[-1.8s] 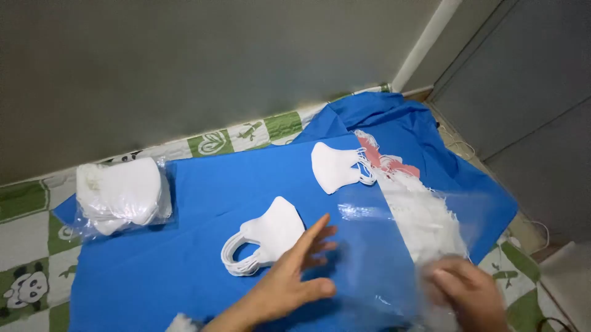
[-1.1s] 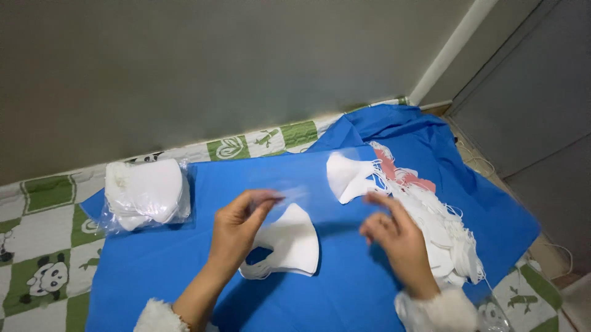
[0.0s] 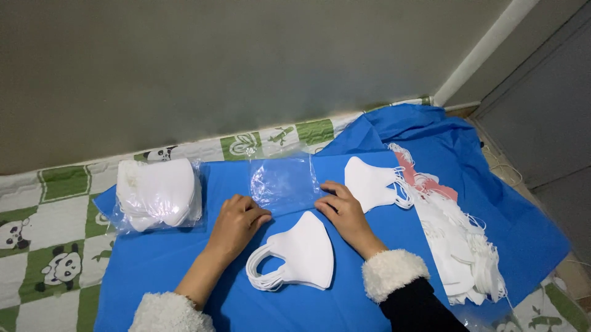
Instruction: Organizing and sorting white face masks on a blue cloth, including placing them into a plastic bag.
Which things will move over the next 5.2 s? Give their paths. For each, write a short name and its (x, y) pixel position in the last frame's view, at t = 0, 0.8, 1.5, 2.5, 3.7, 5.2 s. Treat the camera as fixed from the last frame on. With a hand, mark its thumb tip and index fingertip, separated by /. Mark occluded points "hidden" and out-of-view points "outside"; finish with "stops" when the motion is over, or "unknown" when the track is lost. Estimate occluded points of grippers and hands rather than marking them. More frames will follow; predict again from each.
neat stack of white face masks: (300, 252) (300, 252) (300, 253) (296, 257) (298, 242) (294, 213)
left hand: (270, 216)/(267, 216) (257, 217)/(280, 200) (278, 214)/(281, 192) (277, 215)/(281, 201) (270, 229)/(289, 214) (266, 234)/(267, 224)
right hand: (316, 204)/(316, 204) (325, 205)/(320, 201) (314, 260)/(332, 238) (311, 266)/(321, 227) (303, 277)/(292, 243) (287, 240)/(277, 206)

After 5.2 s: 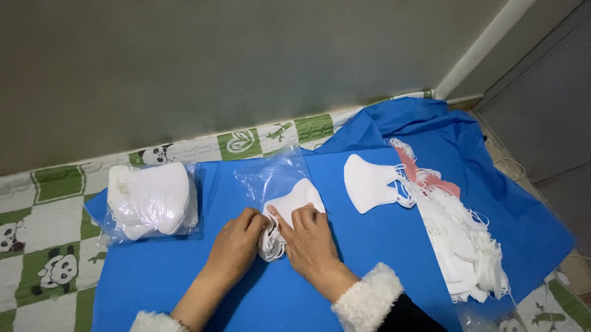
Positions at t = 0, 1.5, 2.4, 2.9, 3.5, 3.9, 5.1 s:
clear plastic bag: (277, 182) (281, 176) (281, 176) (281, 176) (283, 176) (302, 183) (291, 190)
neat stack of white face masks: (293, 212) (295, 209) (298, 202) (299, 200) (300, 196) (308, 194) (301, 196)
left hand: (264, 233)/(266, 223) (306, 251)/(291, 210) (300, 230)/(290, 195) (301, 224)/(291, 192) (301, 222)/(290, 192) (306, 216)/(310, 201) (268, 233)/(262, 211)
right hand: (286, 238)/(275, 204) (315, 248)/(303, 212) (315, 253)/(312, 207) (317, 233)/(326, 210) (291, 246)/(293, 231) (303, 264)/(295, 241) (282, 241)/(278, 224)

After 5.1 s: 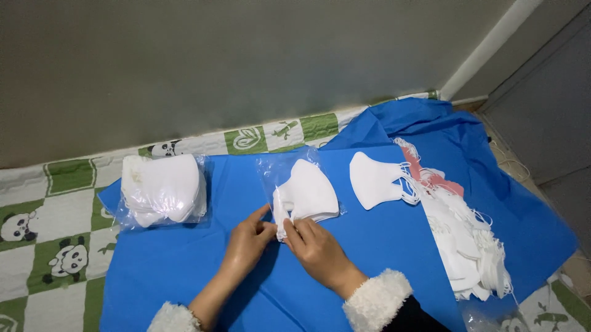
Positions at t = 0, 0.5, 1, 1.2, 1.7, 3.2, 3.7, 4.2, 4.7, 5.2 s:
clear plastic bag: (297, 187) (297, 185) (294, 184) (295, 183) (296, 183) (294, 181) (287, 183) (300, 200) (301, 201) (306, 203)
neat stack of white face masks: (307, 194) (304, 189) (301, 187) (302, 186) (303, 185) (301, 181) (290, 182) (304, 199) stops
left hand: (274, 229)/(268, 208) (277, 231)/(270, 207) (275, 228)/(267, 207) (276, 230)/(271, 213) (274, 225)/(279, 223) (274, 227)/(265, 202) (274, 225)/(249, 191) (285, 237)/(267, 206) (275, 231)/(278, 217) (281, 219)/(276, 216)
right hand: (288, 237)/(285, 220) (281, 244)/(282, 211) (282, 218)/(283, 203) (285, 220)/(282, 206) (289, 221)/(285, 207) (285, 214)/(284, 205) (296, 235)/(285, 218) (316, 248)/(312, 231) (324, 228)/(320, 210) (321, 228)/(325, 212)

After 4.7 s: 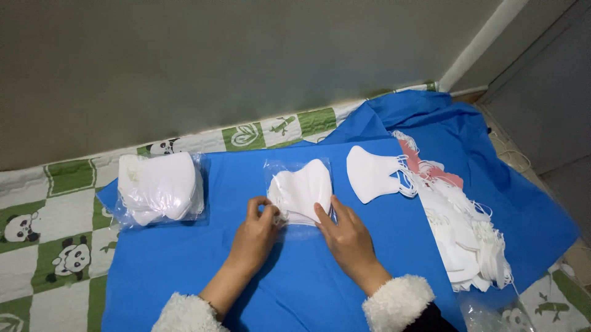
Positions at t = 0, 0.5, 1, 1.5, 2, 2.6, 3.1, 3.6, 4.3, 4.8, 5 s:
left hand: (272, 227)/(276, 213) (279, 216)/(274, 212) (280, 225)/(279, 205) (276, 228)/(274, 225) (308, 235)/(312, 190) (299, 232)/(294, 188) (274, 227)/(274, 200) (314, 219)/(316, 191) (296, 230)/(304, 212) (299, 237)/(306, 219) (298, 235)/(306, 219)
right hand: (321, 224)/(317, 206) (318, 223)/(322, 208) (315, 226)/(314, 203) (316, 226)/(317, 204) (329, 234)/(333, 210) (330, 236)/(333, 212) (300, 272)/(292, 251) (298, 283)/(293, 256) (342, 235)/(346, 228) (343, 239)/(339, 236) (339, 241)/(337, 239)

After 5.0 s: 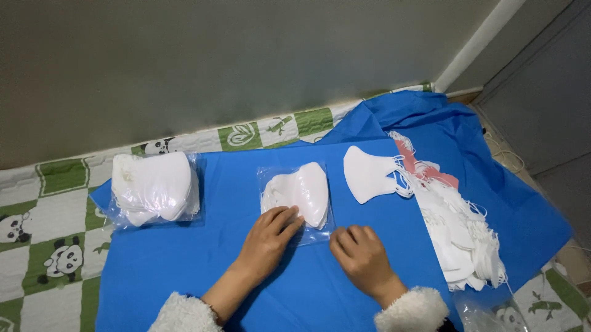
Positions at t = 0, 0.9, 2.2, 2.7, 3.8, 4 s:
neat stack of white face masks: (296, 197) (297, 199) (294, 198) (293, 197) (299, 209) (299, 209)
left hand: (293, 234)/(302, 218) (292, 244)/(294, 233) (268, 241)/(267, 232) (265, 216)/(261, 220) (285, 222)/(271, 205) (282, 221)/(271, 203)
right hand: (335, 240)/(333, 238) (329, 247)/(324, 245) (330, 235)/(325, 226) (320, 214)/(327, 196) (328, 224)/(338, 221) (328, 223)/(338, 222)

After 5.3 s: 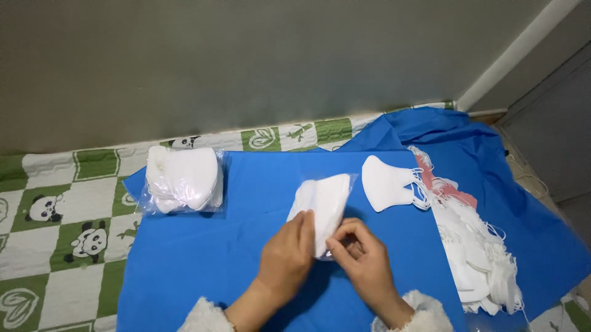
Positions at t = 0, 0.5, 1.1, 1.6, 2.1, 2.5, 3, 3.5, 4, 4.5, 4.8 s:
clear plastic bag: (321, 214) (183, 167) (184, 180) stops
neat stack of white face masks: (321, 212) (179, 165) (180, 178) stops
loose bunch of white face masks: hidden hidden hidden (471, 259) (471, 259) (467, 253) (468, 257) (490, 255) (519, 247) (502, 219) (432, 193)
left hand: (310, 237)/(309, 210) (172, 177)/(176, 176) (157, 214)/(98, 220) (242, 278)/(241, 253) (237, 271)/(237, 253) (239, 271)/(239, 250) (239, 269)/(240, 252) (240, 270)/(241, 252) (244, 272)/(245, 255) stops
right hand: (329, 246)/(334, 242) (347, 241)/(342, 236) (377, 248)/(371, 239) (469, 277)/(482, 273) (442, 267)/(461, 248) (439, 270)/(460, 251) (442, 263)/(450, 266) (472, 273)/(495, 274) (524, 265)/(527, 254) (481, 218)/(476, 194) (421, 189)/(414, 172)

